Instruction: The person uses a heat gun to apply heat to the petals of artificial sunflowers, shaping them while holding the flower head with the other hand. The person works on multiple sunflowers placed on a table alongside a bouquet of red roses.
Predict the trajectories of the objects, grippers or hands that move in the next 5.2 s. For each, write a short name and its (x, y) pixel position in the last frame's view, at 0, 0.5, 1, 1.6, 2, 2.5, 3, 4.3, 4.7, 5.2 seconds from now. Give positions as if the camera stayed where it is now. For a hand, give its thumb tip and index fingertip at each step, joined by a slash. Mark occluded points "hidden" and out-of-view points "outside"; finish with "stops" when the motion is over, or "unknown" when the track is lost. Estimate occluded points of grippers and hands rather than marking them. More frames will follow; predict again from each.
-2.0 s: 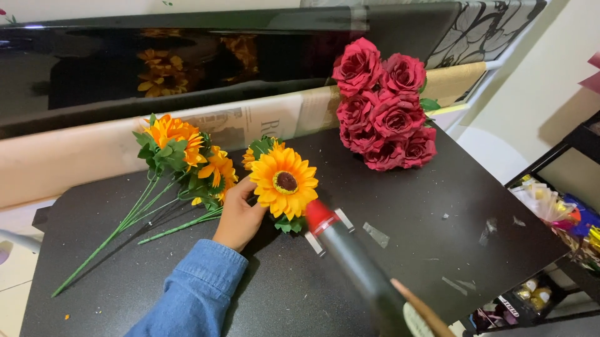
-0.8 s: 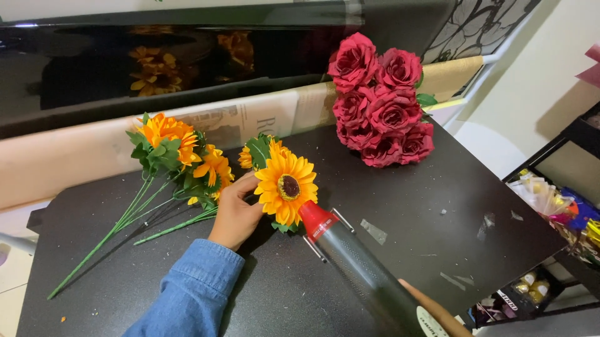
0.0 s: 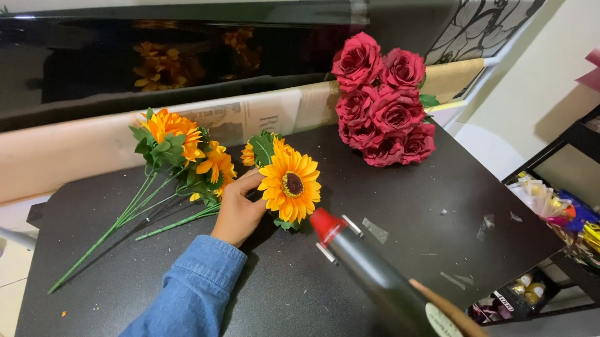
black heat gun with red nozzle: (380, 279) (394, 253) (396, 276) (382, 257) (367, 251) (367, 251) (344, 237) stops
bunch of artificial sunflowers: (277, 187) (276, 187) (278, 187) (271, 187) (271, 187) (265, 185) (256, 183) stops
left hand: (281, 192)/(285, 178) (279, 194)/(285, 181) (284, 194)/(285, 177) (262, 161)/(267, 159) (280, 171)/(277, 161) (280, 184)/(259, 168) (251, 161)/(250, 164) (238, 159)/(248, 169) (236, 158)/(247, 165) (243, 164)/(243, 160)
right hand: (424, 327)/(412, 280) (455, 317)/(416, 242) (438, 333)/(423, 268) (398, 271)/(385, 257) (376, 276)/(377, 245) (408, 322)/(395, 247) (378, 293)/(368, 222) (381, 287)/(366, 222) (373, 294)/(361, 224) (375, 291)/(361, 222)

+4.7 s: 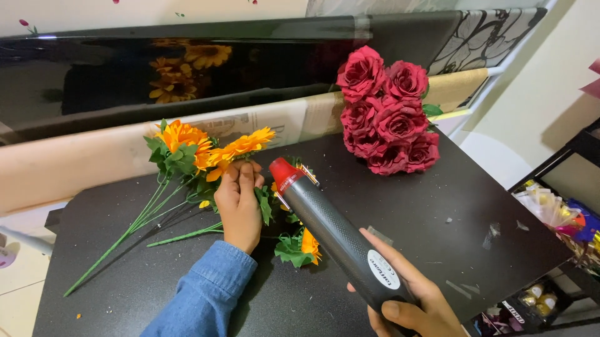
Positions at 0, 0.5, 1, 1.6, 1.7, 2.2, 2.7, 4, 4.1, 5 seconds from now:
black heat gun with red nozzle: (343, 245) (347, 246) (347, 244) (341, 248) (338, 248) (326, 250) (340, 247) (338, 255) (337, 255) (336, 247)
bunch of artificial sunflowers: (262, 192) (264, 193) (262, 192) (256, 193) (256, 193) (253, 189) (256, 192) (248, 191) stops
left hand: (245, 166)/(255, 173) (252, 172)/(251, 168) (249, 165)/(250, 165) (237, 164)/(248, 176) (238, 165)/(249, 177) (242, 164)/(244, 164) (236, 163)/(238, 164) (231, 166)/(237, 173) (229, 166)/(237, 169) (228, 165)/(238, 177)
right hand: (378, 299)/(366, 231) (380, 296)/(366, 229) (384, 293)/(368, 229) (374, 300)/(361, 233) (375, 307)/(359, 234) (367, 315)/(349, 239) (374, 300)/(360, 232) (378, 318)/(358, 240) (379, 320)/(356, 240) (376, 306)/(360, 236)

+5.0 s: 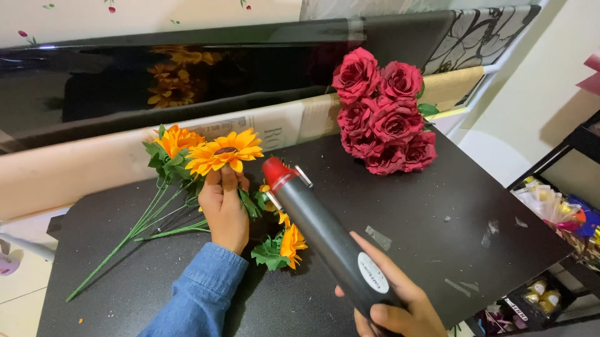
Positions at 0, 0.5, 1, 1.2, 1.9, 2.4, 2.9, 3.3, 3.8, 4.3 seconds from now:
black heat gun with red nozzle: (333, 247) (327, 258) (346, 268) (343, 266) (342, 260) (340, 259) (329, 264) (345, 257) (332, 256) (329, 256)
left hand: (225, 168)/(236, 179) (240, 173)/(242, 176) (246, 173)/(238, 162) (250, 171)/(238, 159) (245, 171)/(249, 166) (249, 170)/(241, 158) (253, 171)/(243, 158) (248, 173)/(246, 162) (230, 167)/(235, 171) (241, 170)/(242, 164)
right hand: (372, 304)/(357, 235) (373, 322)/(352, 247) (367, 283)/(363, 288) (360, 309)/(362, 269) (360, 297)/(363, 254) (361, 258)/(339, 292) (353, 279)/(348, 271) (366, 291)/(360, 251) (359, 273)/(334, 281) (356, 276)/(333, 277)

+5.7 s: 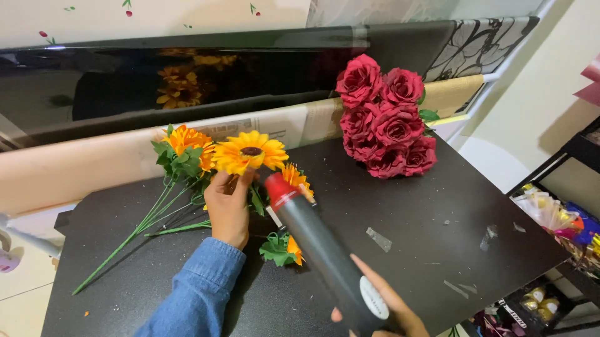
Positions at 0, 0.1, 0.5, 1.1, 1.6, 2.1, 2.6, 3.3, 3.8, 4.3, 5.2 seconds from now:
black heat gun with red nozzle: (330, 260) (342, 256) (335, 257) (338, 262) (322, 275) (330, 266) (339, 262) (335, 265) (357, 260) (397, 264) (390, 263)
bunch of artificial sunflowers: (258, 193) (260, 193) (259, 192) (260, 192) (265, 184) (260, 186) (262, 192) (262, 190) (266, 192) (272, 194) (281, 198)
left hand: (251, 170)/(251, 169) (250, 171)/(253, 169) (241, 169)/(250, 167) (258, 174)/(249, 162) (255, 173)/(249, 163) (254, 172)/(258, 164) (258, 174)/(247, 159) (254, 175)/(257, 167) (255, 175)/(254, 158) (266, 183)/(262, 169) (262, 215)/(262, 203)
right hand: (357, 275)/(334, 285) (381, 327)/(359, 255) (375, 327)/(354, 253) (359, 294)/(349, 272) (363, 303)/(355, 271) (359, 278)/(348, 271) (358, 257)/(339, 291) (357, 279)/(346, 267) (387, 313)/(374, 255) (406, 292)/(398, 272) (391, 296)/(386, 267)

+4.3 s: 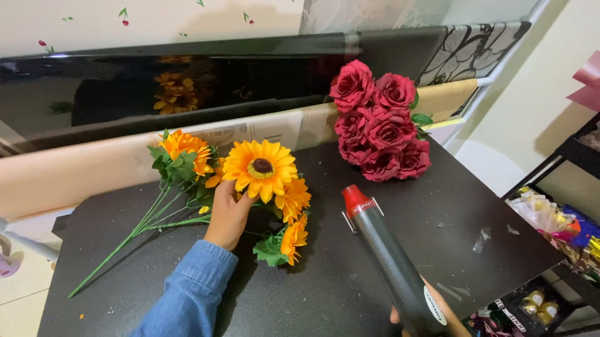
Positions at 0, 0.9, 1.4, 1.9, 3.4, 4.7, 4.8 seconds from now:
black heat gun with red nozzle: (394, 267) (386, 266) (384, 268) (358, 277) (370, 284) (352, 288) (366, 286)
bunch of artificial sunflowers: (268, 197) (276, 200) (277, 188) (271, 175) (274, 179) stops
left hand: (261, 186)/(258, 172) (257, 218)/(258, 205) (260, 221)/(276, 207) (262, 201)/(274, 187) (269, 197)/(281, 191) (272, 201)/(283, 193) (273, 201)/(284, 192)
right hand: (402, 294)/(394, 275) (387, 298)/(382, 270) (395, 308)/(384, 266) (383, 312)/(379, 303) (405, 316)/(398, 288) (389, 332)/(383, 294) (400, 303)/(396, 289)

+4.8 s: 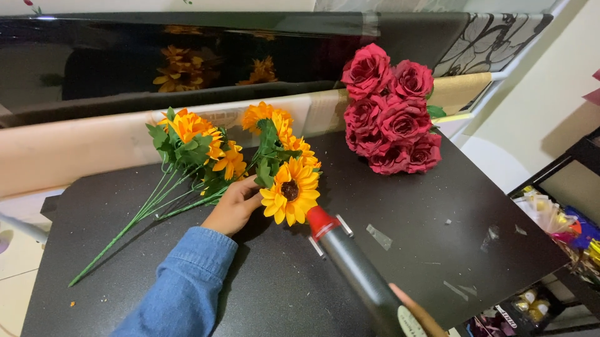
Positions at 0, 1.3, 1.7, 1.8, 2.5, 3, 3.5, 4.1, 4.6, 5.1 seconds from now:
black heat gun with red nozzle: (362, 279) (325, 281) (371, 268) (349, 270) (361, 283) (369, 278) (359, 274) (336, 284) (328, 282) (345, 287)
right hand: (396, 297)/(392, 283) (367, 315)/(358, 282) (391, 269)/(379, 297) (370, 306)/(371, 280) outside/(392, 288) (398, 329)/(398, 281) (381, 309)/(380, 282) (380, 334)/(368, 287) (375, 336)/(360, 285) outside/(376, 293)

